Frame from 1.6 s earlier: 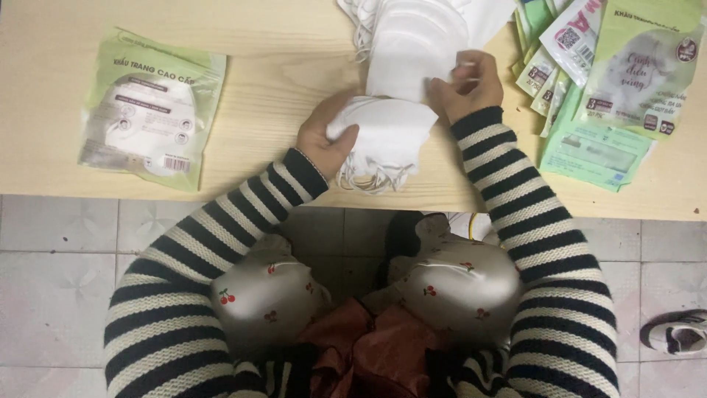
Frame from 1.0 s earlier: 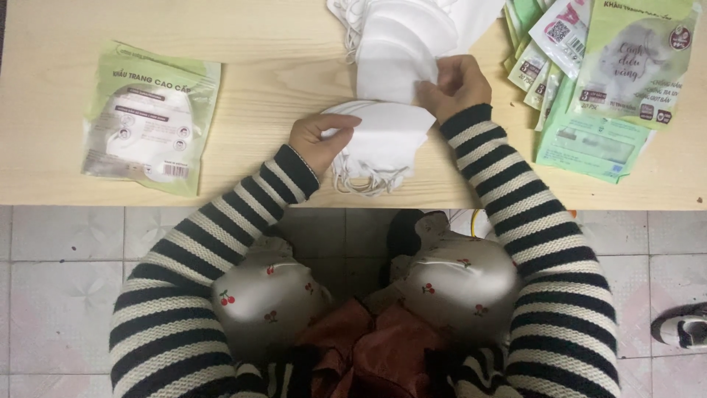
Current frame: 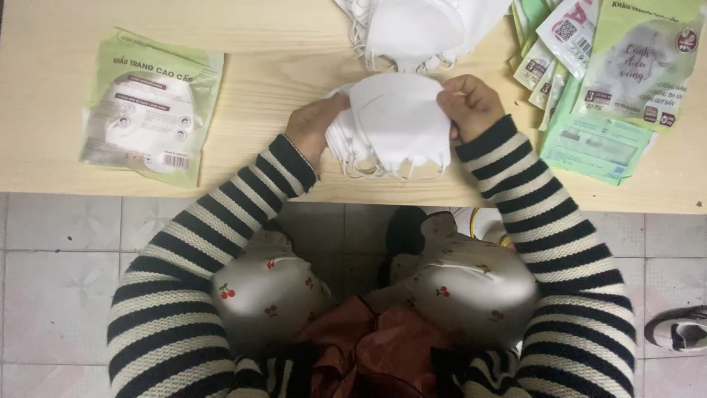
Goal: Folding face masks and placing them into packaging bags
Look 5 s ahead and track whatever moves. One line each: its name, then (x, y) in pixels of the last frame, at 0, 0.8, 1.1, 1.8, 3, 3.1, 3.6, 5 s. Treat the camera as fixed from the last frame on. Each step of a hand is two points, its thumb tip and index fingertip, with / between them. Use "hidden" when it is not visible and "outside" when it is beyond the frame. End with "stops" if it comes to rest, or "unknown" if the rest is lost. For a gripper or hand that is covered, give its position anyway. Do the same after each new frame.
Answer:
stack of white face masks: (359, 133) (370, 123) stops
white face mask: (402, 119) (439, 95) (390, 117) hidden hidden hidden hidden hidden
white face mask: (411, 28) (411, 28) (411, 28) (412, 30) (386, 111) (380, 114) hidden hidden
white face mask: hidden hidden hidden hidden (413, 29) (413, 29) (412, 30) (380, 121)
left hand: (350, 96)/(359, 95) (349, 97)/(354, 97) (340, 97)/(356, 100) (345, 104)/(350, 97) (339, 89)/(354, 75) (343, 92)/(357, 75) (344, 94)/(359, 83) (340, 89)/(356, 81)
right hand: (441, 93)/(441, 94) (473, 72)/(471, 66) (435, 90)/(428, 94) (443, 45)/(449, 31) (418, 89)/(424, 92) (409, 92)/(417, 95) (437, 46)/(446, 30) (405, 92)/(414, 97)

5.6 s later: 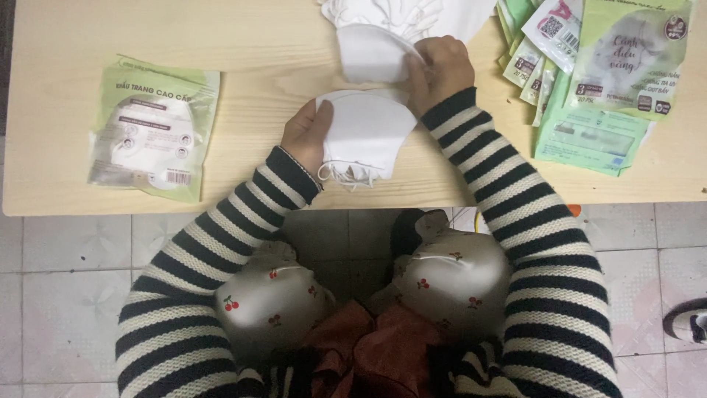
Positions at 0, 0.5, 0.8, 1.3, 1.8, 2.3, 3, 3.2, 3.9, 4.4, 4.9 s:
stack of white face masks: (365, 133) (357, 140) (369, 134) (368, 137) (369, 138) (370, 142) (395, 145) (397, 145) (378, 139) (372, 137) (377, 140)
white face mask: (378, 53) (407, 93) (372, 128) hidden hidden hidden hidden hidden hidden hidden hidden
small bunch of white masks: hidden hidden (384, 28) (384, 28) (373, 26) (424, 53) (452, 73) (449, 74) (438, 77) stops
white face mask: hidden hidden hidden hidden hidden hidden hidden (448, 61) (472, 38) (375, 129) hidden
left hand: (328, 103)/(348, 101) (332, 103)/(349, 101) (336, 96)/(341, 89) (342, 117)/(351, 104) (347, 120)/(354, 109) (348, 124)/(359, 115) (378, 115)/(390, 109) (384, 119)/(390, 106) (354, 110)/(357, 105) (344, 82)/(340, 88) (355, 121)/(360, 106)
right hand: (413, 52)/(417, 57) (444, 75)/(448, 75) (402, 116)/(403, 114) (419, 49)/(429, 61) (384, 1)/outside (442, 60)/(454, 27) (450, 77)/(486, 33) (450, 77)/(496, 19) (520, 14)/(528, 15) (407, 104)/(405, 102) (449, 68)/(464, 44)

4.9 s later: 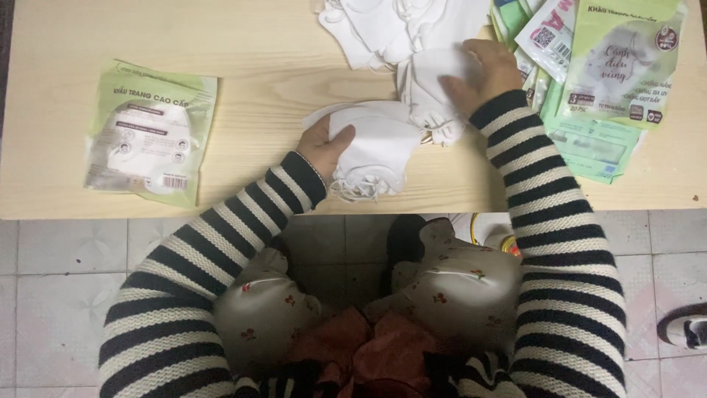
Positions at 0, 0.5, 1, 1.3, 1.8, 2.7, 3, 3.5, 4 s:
stack of white face masks: (373, 146) (372, 146) (360, 153) (369, 149) (377, 145) (372, 148) (371, 150) (377, 147) (381, 144)
white face mask: (440, 80) (438, 86) (400, 130) (377, 142) hidden hidden hidden hidden hidden
white face mask: hidden hidden hidden hidden (434, 85) (432, 83) (393, 141) (384, 144) hidden
left hand: (352, 127)/(356, 112) (350, 124)/(354, 112) (340, 116)/(349, 103) (356, 107)/(352, 102) (352, 124)/(358, 111) (354, 124)/(360, 112) (345, 109)/(346, 102) (366, 130)/(357, 114) (356, 131)/(356, 92)
right hand: (445, 76)/(459, 52) (460, 63)/(463, 65) (413, 106)/(418, 111) (386, 127)/(390, 123) (426, 101)/(454, 54) (469, 45)/(472, 50) (402, 111)/(405, 108) (401, 106)/(400, 105) (427, 107)/(459, 57)

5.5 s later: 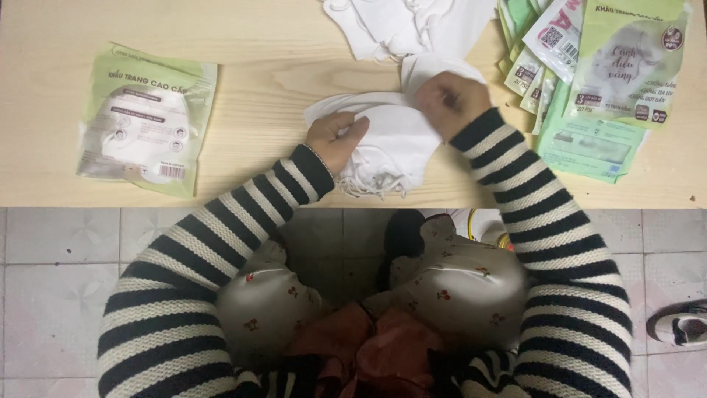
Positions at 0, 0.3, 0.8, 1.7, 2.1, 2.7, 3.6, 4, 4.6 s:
white face mask: hidden (433, 82) (433, 84) (457, 123) (405, 132) (394, 140) (393, 148) hidden hidden
left hand: (365, 118)/(364, 138) (364, 119)/(362, 141) (364, 119)/(351, 144) (365, 120)/(370, 132) (360, 113)/(342, 134) (368, 115)/(382, 117) (381, 127)/(374, 121) (365, 134)/(373, 105) (366, 133)/(378, 131)
right hand: (423, 95)/(418, 98) (430, 103)/(456, 57) (432, 97)/(455, 62) (489, 78)/(492, 63) (416, 96)/(423, 93) (400, 108)/(406, 103) (398, 115)/(397, 108) (433, 104)/(455, 66) (465, 69)/(465, 66)

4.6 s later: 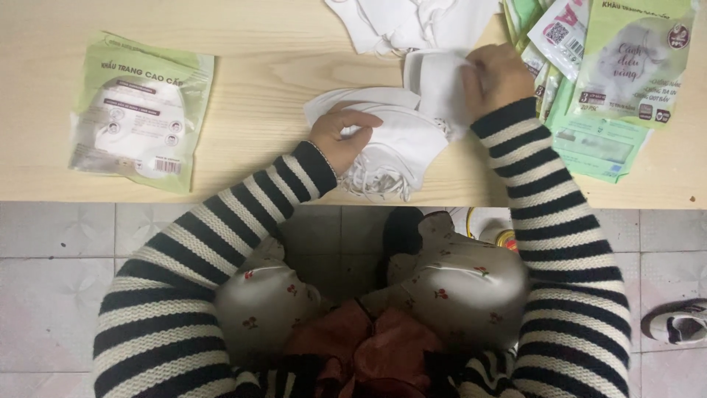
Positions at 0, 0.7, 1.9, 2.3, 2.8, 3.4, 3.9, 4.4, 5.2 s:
stack of white face masks: (387, 142) (383, 144) (387, 138) (379, 142) (386, 143) (393, 126) (401, 133) (385, 142) (395, 143)
white face mask: (444, 88) (394, 146) hidden hidden hidden hidden hidden hidden hidden
white face mask: hidden (448, 75) (457, 59) (426, 134) (399, 144) hidden hidden hidden hidden
white face mask: hidden hidden hidden hidden hidden (436, 65) (440, 72) (458, 98) (404, 137)
left hand: (367, 129)/(379, 127) (377, 114)/(377, 118) (373, 121)/(371, 127) (367, 116)/(371, 119) (374, 120)/(369, 124) (354, 92)/(357, 70) (361, 97)/(372, 93) (364, 102)/(378, 115) (374, 103)/(382, 98)
right hand: (469, 64)/(470, 60) (396, 119)/(399, 116) (501, 40)/(500, 39) (433, 104)/(437, 106) (409, 117)/(411, 112) (444, 105)/(458, 66) (463, 71)/(467, 65) (484, 70)/(489, 69) (426, 91)/(426, 96)

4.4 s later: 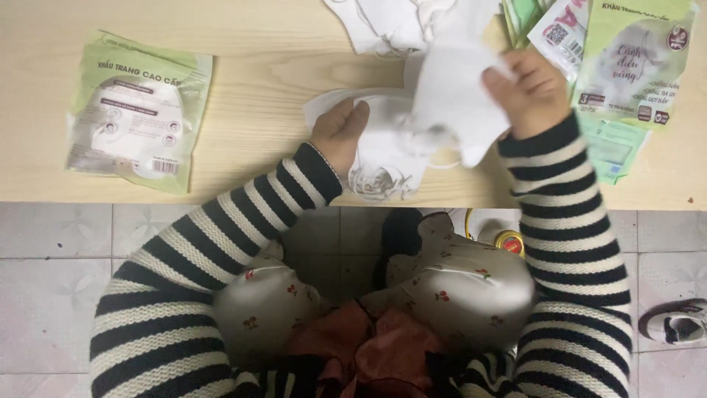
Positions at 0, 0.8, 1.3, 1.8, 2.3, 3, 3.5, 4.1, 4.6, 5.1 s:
stack of white face masks: (384, 144) (395, 144) (395, 141) (395, 141) (392, 145) (378, 117) (395, 48) (404, 43) stops
white face mask: (458, 99) (404, 139) hidden hidden hidden hidden hidden hidden hidden hidden
white face mask: hidden (434, 74) (434, 74) (478, 50) (409, 137) hidden hidden hidden hidden hidden
thin stack of white masks: hidden hidden hidden hidden hidden hidden (385, 145) (379, 148) (388, 176) (379, 157)
left hand: (364, 103)/(378, 116) (374, 104)/(382, 99) (369, 113)/(384, 107) (369, 113)/(382, 106) (360, 89)/(362, 90) (333, 77)/(343, 64) (353, 112)/(366, 97) (356, 122)/(369, 111) (374, 147)/(384, 152) (360, 130)/(370, 115)
right hand: (485, 72)/(489, 71) (426, 93)/(426, 97) (428, 98)/(462, 46) (526, 26)/(526, 37) (424, 100)/(424, 100) (415, 103)/(421, 74) (409, 75)/(423, 25) (425, 62)/(447, 21) (441, 46)/(445, 12) (432, 61)/(448, 45)

